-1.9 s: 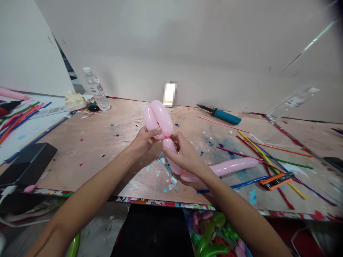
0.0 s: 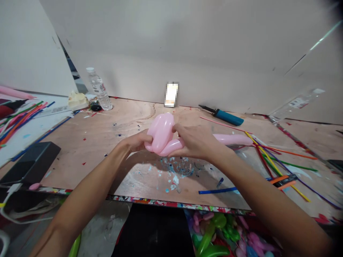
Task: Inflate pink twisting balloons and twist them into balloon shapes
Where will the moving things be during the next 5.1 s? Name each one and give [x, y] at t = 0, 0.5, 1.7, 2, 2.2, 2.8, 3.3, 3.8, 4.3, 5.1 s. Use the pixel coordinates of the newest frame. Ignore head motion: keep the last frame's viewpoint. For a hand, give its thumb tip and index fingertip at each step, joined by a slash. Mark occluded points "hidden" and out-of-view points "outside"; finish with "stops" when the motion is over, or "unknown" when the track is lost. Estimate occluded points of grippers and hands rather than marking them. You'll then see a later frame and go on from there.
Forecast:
left hand: [154, 144]/[165, 138] [156, 151]/[169, 145] [169, 153]/[170, 133] [165, 150]/[164, 134] [163, 150]/[164, 132] [169, 155]/[170, 133] [167, 144]/[166, 140] [167, 147]/[167, 138] [165, 148]/[165, 137] [162, 153]/[167, 126]
right hand: [170, 153]/[174, 133] [167, 162]/[168, 141] [175, 148]/[174, 129] [168, 147]/[165, 129] [171, 149]/[168, 126] [171, 150]/[168, 133] [172, 142]/[170, 132] [174, 139]/[172, 135] [172, 138]/[170, 133] [180, 140]/[174, 139]

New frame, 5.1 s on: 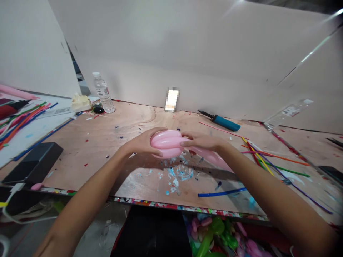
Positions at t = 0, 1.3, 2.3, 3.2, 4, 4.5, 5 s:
inflated pink twisting balloon: [171, 143] [169, 151] [175, 147] [163, 147] [163, 147] [167, 154] [166, 164]
left hand: [163, 156]/[168, 131] [165, 160]/[175, 140] [173, 152]/[173, 144] [165, 134]/[167, 132] [150, 164]/[157, 148] [156, 163]/[161, 158] [161, 162]/[168, 151]
right hand: [181, 144]/[175, 142] [173, 145]/[179, 152] [174, 151]/[179, 157] [164, 150]/[167, 140] [173, 154]/[172, 150] [171, 156]/[171, 153] [173, 163]/[171, 159]

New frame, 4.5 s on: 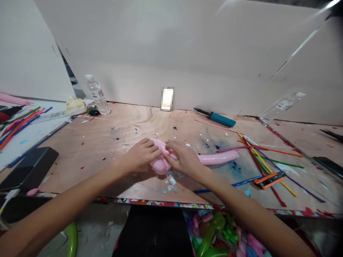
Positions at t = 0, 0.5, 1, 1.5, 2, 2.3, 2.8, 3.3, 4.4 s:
inflated pink twisting balloon: [163, 153] [162, 163] [164, 151] [165, 148] [165, 146] [165, 146] [163, 148] [162, 147] [157, 146]
left hand: [153, 162]/[157, 157] [157, 161]/[163, 150] [158, 152]/[160, 139] [157, 146]/[154, 135] [153, 141]/[153, 137] [151, 139]/[151, 136] [152, 141]/[153, 139] [149, 143]/[149, 132] [152, 141]/[155, 138]
right hand: [166, 154]/[166, 152] [169, 162]/[167, 157] [171, 153]/[170, 147] [173, 147]/[175, 145] [174, 146]/[175, 142] [173, 147]/[174, 142] [172, 148]/[173, 145] [172, 147]/[171, 143] [168, 140]/[168, 139]

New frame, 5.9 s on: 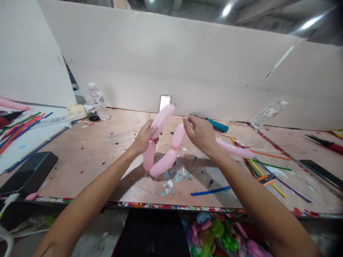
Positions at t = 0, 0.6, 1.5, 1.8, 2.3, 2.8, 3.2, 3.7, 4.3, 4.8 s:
inflated pink twisting balloon: [170, 157] [173, 151] [167, 140] [160, 141] [167, 144] [168, 144] [172, 145] [179, 150] [180, 142] [179, 139]
left hand: [158, 125]/[160, 127] [161, 127]/[161, 129] [158, 137]/[174, 141] [152, 135]/[167, 139] [156, 142]/[169, 144] [158, 144]/[163, 146] [161, 153]/[165, 147] [157, 153]/[171, 144] [164, 156]/[171, 145] [175, 147]/[185, 136]
right hand: [185, 119]/[188, 127] [189, 118]/[190, 124] [176, 113]/[178, 123] [175, 122]/[180, 132] [184, 143]/[186, 136] [187, 149]/[186, 137] [190, 156]/[187, 145] [187, 152]/[189, 166] [176, 154]/[171, 143] [171, 149]/[166, 148]

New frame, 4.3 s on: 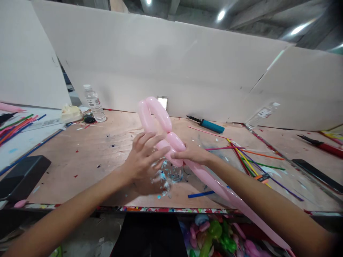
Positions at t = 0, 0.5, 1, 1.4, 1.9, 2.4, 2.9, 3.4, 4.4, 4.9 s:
inflated pink twisting balloon: [176, 144] [174, 141] [180, 145] [181, 147] [178, 147] [173, 147] [168, 148] [167, 149] [160, 132] [162, 141]
left hand: [160, 158]/[167, 148] [171, 150]/[180, 138] [171, 168]/[181, 162] [176, 170]/[186, 159] [176, 157]/[185, 142] [167, 139]/[174, 132] [160, 133]/[163, 126] [159, 132]/[163, 128] [151, 120]/[150, 117] [155, 128]/[157, 112]
right hand: [172, 156]/[168, 145] [166, 151]/[162, 151] unknown

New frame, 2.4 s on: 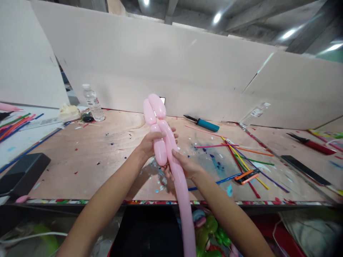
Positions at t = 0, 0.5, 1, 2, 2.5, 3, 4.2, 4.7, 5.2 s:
inflated pink twisting balloon: [170, 143] [165, 144] [164, 144] [158, 129] [160, 137] [160, 135] [155, 138] stops
left hand: [165, 135]/[171, 129] [158, 130]/[161, 124] [157, 129]/[160, 125] [149, 117]/[148, 115] [153, 124]/[155, 110] [147, 119]/[147, 106] [142, 125]/[147, 118] stops
right hand: [171, 149]/[162, 167] [175, 154]/[167, 163] [170, 156]/[165, 164] [170, 144]/[172, 138] [162, 152]/[158, 154] [166, 150]/[164, 150] [163, 154]/[161, 152] [162, 157]/[159, 150] [157, 147]/[156, 151]

